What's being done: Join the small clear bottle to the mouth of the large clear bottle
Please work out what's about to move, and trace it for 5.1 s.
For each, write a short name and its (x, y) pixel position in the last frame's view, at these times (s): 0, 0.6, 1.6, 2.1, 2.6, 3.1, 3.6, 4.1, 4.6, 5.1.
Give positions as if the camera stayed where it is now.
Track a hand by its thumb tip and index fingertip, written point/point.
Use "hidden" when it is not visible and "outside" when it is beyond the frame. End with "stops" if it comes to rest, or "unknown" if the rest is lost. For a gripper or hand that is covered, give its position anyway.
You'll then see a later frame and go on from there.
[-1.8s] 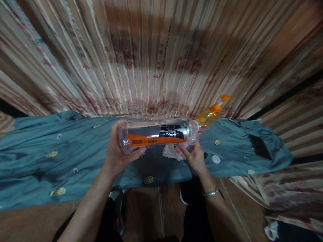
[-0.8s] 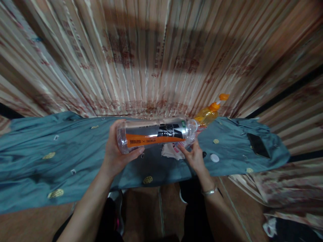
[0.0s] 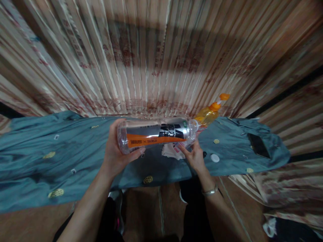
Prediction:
left hand: (145, 146)/(128, 122) (146, 148)/(128, 122) (145, 146)/(128, 121) (146, 146)/(128, 122) (147, 150)/(122, 122) (148, 150)/(122, 122) (148, 151)/(119, 123) (147, 152)/(123, 129) (149, 152)/(124, 128) (148, 152)/(123, 126)

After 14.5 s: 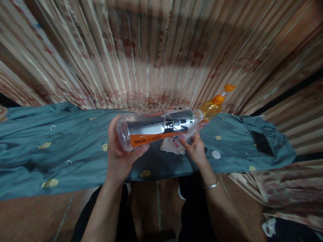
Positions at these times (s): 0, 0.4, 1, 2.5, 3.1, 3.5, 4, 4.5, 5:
large clear bottle with silver and orange label: (159, 128) (159, 128) (159, 128) (159, 128) (155, 128) (152, 128) (152, 128) (150, 128) (148, 128)
left hand: (151, 147)/(122, 116) (151, 148)/(123, 116) (151, 147)/(122, 115) (151, 147)/(121, 116) (148, 147)/(118, 116) (145, 146)/(116, 116) (145, 146)/(116, 116) (142, 147)/(113, 116) (140, 146)/(110, 117)

